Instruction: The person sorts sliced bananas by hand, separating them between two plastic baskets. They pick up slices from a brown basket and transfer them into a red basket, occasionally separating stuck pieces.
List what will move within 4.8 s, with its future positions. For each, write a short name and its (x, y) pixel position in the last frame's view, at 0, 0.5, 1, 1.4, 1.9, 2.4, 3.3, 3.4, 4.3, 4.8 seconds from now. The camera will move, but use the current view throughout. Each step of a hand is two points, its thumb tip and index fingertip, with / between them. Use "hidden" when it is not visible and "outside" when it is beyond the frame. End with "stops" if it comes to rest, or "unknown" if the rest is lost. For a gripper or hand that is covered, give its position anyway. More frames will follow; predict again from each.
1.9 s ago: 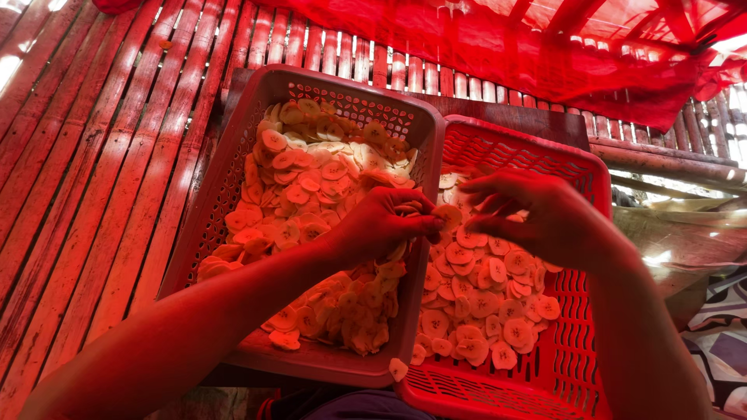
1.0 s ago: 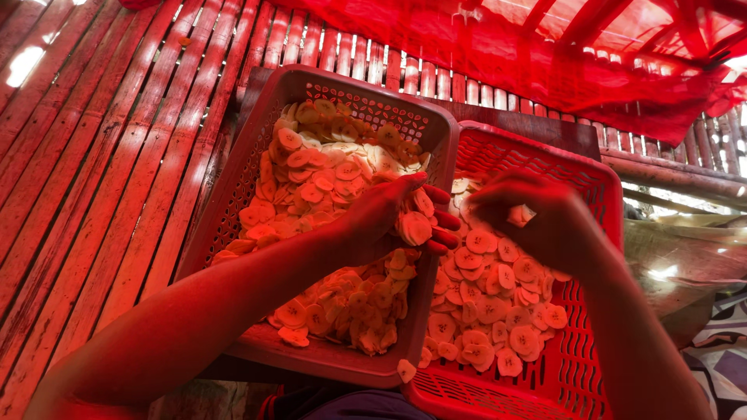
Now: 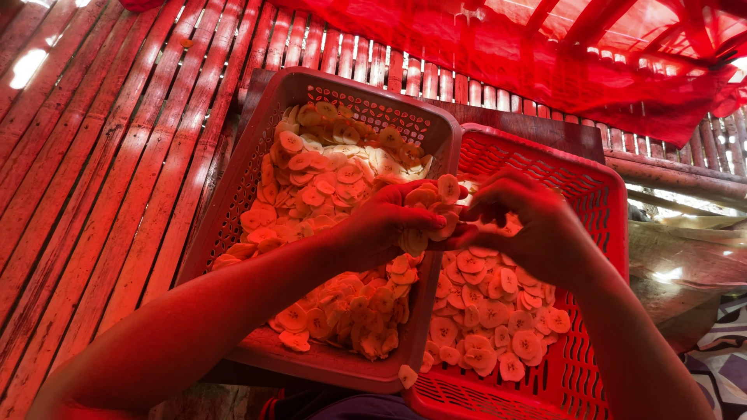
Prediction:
handful of banana slices: (430, 212) (434, 215) (430, 214) (422, 196) (407, 182) (422, 196) (428, 201) stops
left hand: (437, 220)/(460, 197) (443, 227)/(461, 207) (440, 221)/(463, 202) (429, 200)/(445, 185) (414, 165)/(432, 169) (431, 202)/(442, 190) (438, 204)/(452, 187) (438, 203)/(451, 190) (431, 202)/(446, 192) (435, 201)/(445, 187)
right hand: (468, 239)/(473, 210) (459, 211)/(461, 196) (474, 200)/(468, 192) (501, 209)/(492, 205) (432, 269)/(420, 260) (453, 208)/(461, 183) (528, 249)/(526, 247) (519, 227)/(511, 222) (479, 207)/(475, 191) (552, 264)/(540, 265)

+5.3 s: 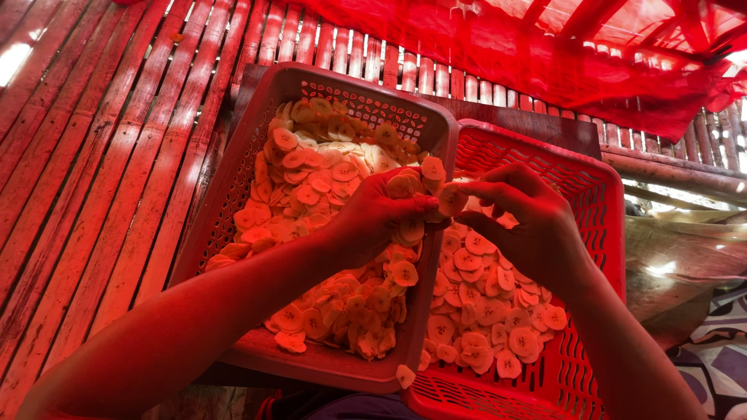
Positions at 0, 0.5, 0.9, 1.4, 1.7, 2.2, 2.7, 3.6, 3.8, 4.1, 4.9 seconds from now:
banana slice: (453, 198) (445, 194) (445, 196) (480, 188) hidden hidden hidden hidden hidden hidden hidden
banana slice: hidden hidden hidden hidden (440, 183) (447, 197) (447, 196) (443, 196) (467, 181) hidden hidden
banana slice: hidden hidden hidden hidden hidden hidden hidden hidden (445, 191) (439, 179) (464, 193)
left hand: (430, 200)/(441, 184) (429, 199)/(439, 191) (430, 204)/(440, 195) (427, 199)/(436, 184) (422, 190)/(431, 175) (431, 207)/(436, 194) (433, 206)/(438, 190) (430, 202)/(430, 171) (426, 198)/(427, 169) (422, 190)/(427, 165) (430, 195)/(438, 198)
right hand: (462, 222)/(461, 189) (451, 219)/(454, 190) (444, 226)/(453, 193) (502, 196)/(499, 185) (461, 292)/(453, 293) (448, 220)/(455, 196) (449, 215)/(458, 196) (453, 205)/(449, 196) (491, 184)/(485, 177) (494, 278)/(486, 265) (493, 196)/(484, 193)

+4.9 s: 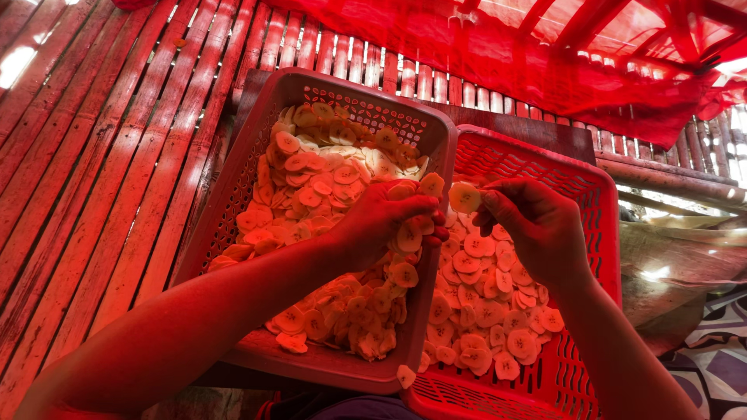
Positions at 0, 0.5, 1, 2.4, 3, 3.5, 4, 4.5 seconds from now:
handful of banana slices: (414, 205) (413, 201) (411, 180) (413, 232) (401, 208) (414, 208) (418, 201) (418, 200)
left hand: (432, 198)/(439, 201) (431, 203)/(435, 194) (422, 185)/(424, 174) (422, 184)/(448, 218) (380, 143)/(422, 167) (420, 173)/(442, 184) (420, 185)/(439, 198) (428, 190)/(447, 185)
right hand: (493, 199)/(484, 196) (475, 211)/(473, 202) (435, 277)/(431, 276) (451, 222)/(463, 190) (421, 224)/(421, 206) (471, 192)/(462, 179) (455, 209)/(455, 186) (463, 203)/(454, 190)

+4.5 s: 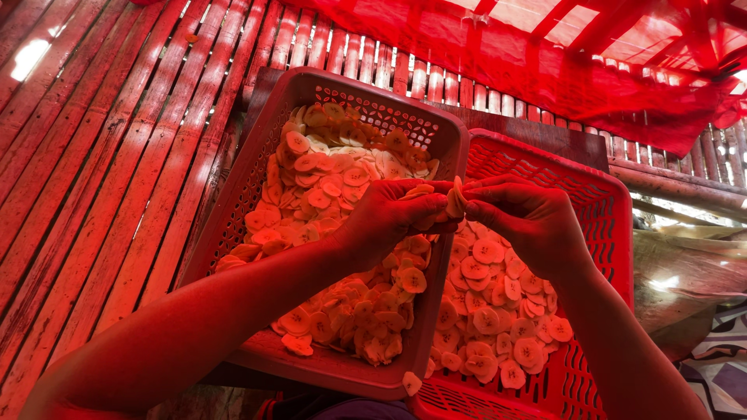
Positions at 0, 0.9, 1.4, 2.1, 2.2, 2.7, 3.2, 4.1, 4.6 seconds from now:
banana slice: (456, 197) (540, 280) hidden hidden hidden hidden hidden hidden hidden
left hand: (440, 195)/(459, 190) (444, 203)/(455, 205) (443, 210)/(461, 206) (449, 213)/(464, 204) (450, 214)/(465, 205) (445, 209)/(460, 205) (442, 201)/(454, 196) (444, 214)/(459, 205) (442, 205)/(454, 198)
right hand: (476, 209)/(466, 196) (551, 267)/(545, 259) (483, 225)/(484, 197) (476, 223)/(471, 206) (476, 223)/(471, 207) (476, 216)/(472, 203) (552, 292)/(547, 284) (471, 217)/(470, 197) (544, 265)/(534, 263)

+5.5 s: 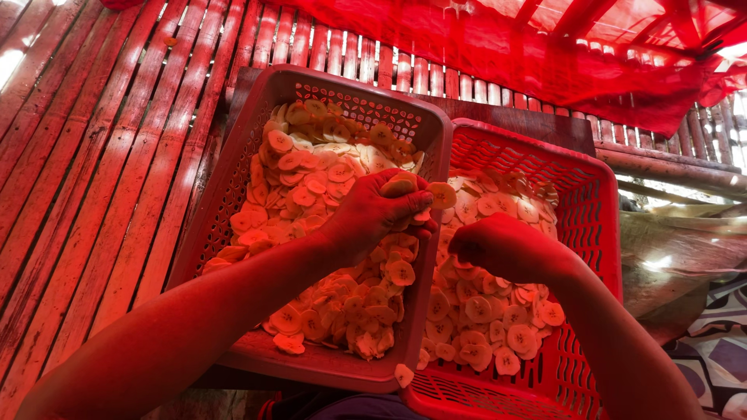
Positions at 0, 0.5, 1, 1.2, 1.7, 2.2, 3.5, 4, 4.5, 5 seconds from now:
handful of banana slices: (414, 196) (416, 209) (410, 208) (412, 208) (407, 207) (424, 223) (433, 219) (438, 214) (439, 210) (432, 205)
banana slice: (440, 195) (478, 241) hidden hidden hidden hidden hidden hidden hidden hidden
banana slice: hidden hidden hidden hidden hidden hidden (442, 202) (481, 180) hidden hidden
banana slice: hidden hidden hidden hidden hidden hidden hidden hidden (446, 204) (472, 188)
left hand: (423, 194)/(425, 194) (438, 215)/(440, 215) (432, 208)/(430, 218) (433, 205)/(434, 214) (380, 138)/(435, 186) (412, 163)/(453, 215) (431, 216)/(455, 209) (432, 210)/(443, 212) (431, 207)/(441, 207) (424, 198)/(441, 202)
right hand: (463, 257)/(456, 249) (484, 238)/(474, 231) (449, 223)/(443, 197) (448, 217)/(440, 202) (429, 247)/(419, 230) (442, 207)/(440, 193) (459, 220)/(451, 194) (497, 190)/(492, 173) (516, 180)/(521, 171) (489, 198)/(478, 183)

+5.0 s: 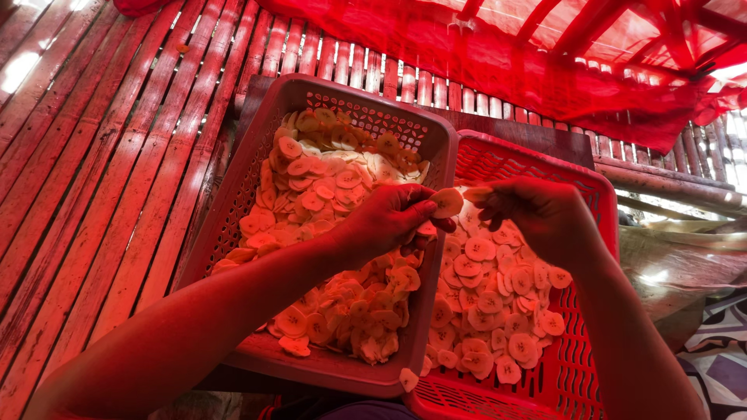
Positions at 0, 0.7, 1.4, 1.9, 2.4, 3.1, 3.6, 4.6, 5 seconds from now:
handful of banana slices: (439, 210) (441, 227) (425, 216) hidden hidden hidden hidden hidden hidden
clump of banana slices: hidden hidden hidden hidden hidden (315, 183) (312, 179) (331, 173) (372, 171)
left hand: (431, 202)/(447, 207) (443, 212)/(443, 214) (402, 154)/(426, 178) (423, 219)/(445, 215) (374, 291)/(424, 295) (281, 231)/(328, 156) (294, 221)/(314, 167) (334, 194)/(343, 164) (384, 168)/(399, 152)
right hand: (494, 204)/(484, 190) (481, 217)/(473, 200) (478, 221)/(473, 199) (474, 219)/(466, 207) (476, 222)/(468, 214) (462, 238)/(448, 226) (461, 241)/(448, 230) (454, 245)/(440, 237) (452, 225)/(446, 198)

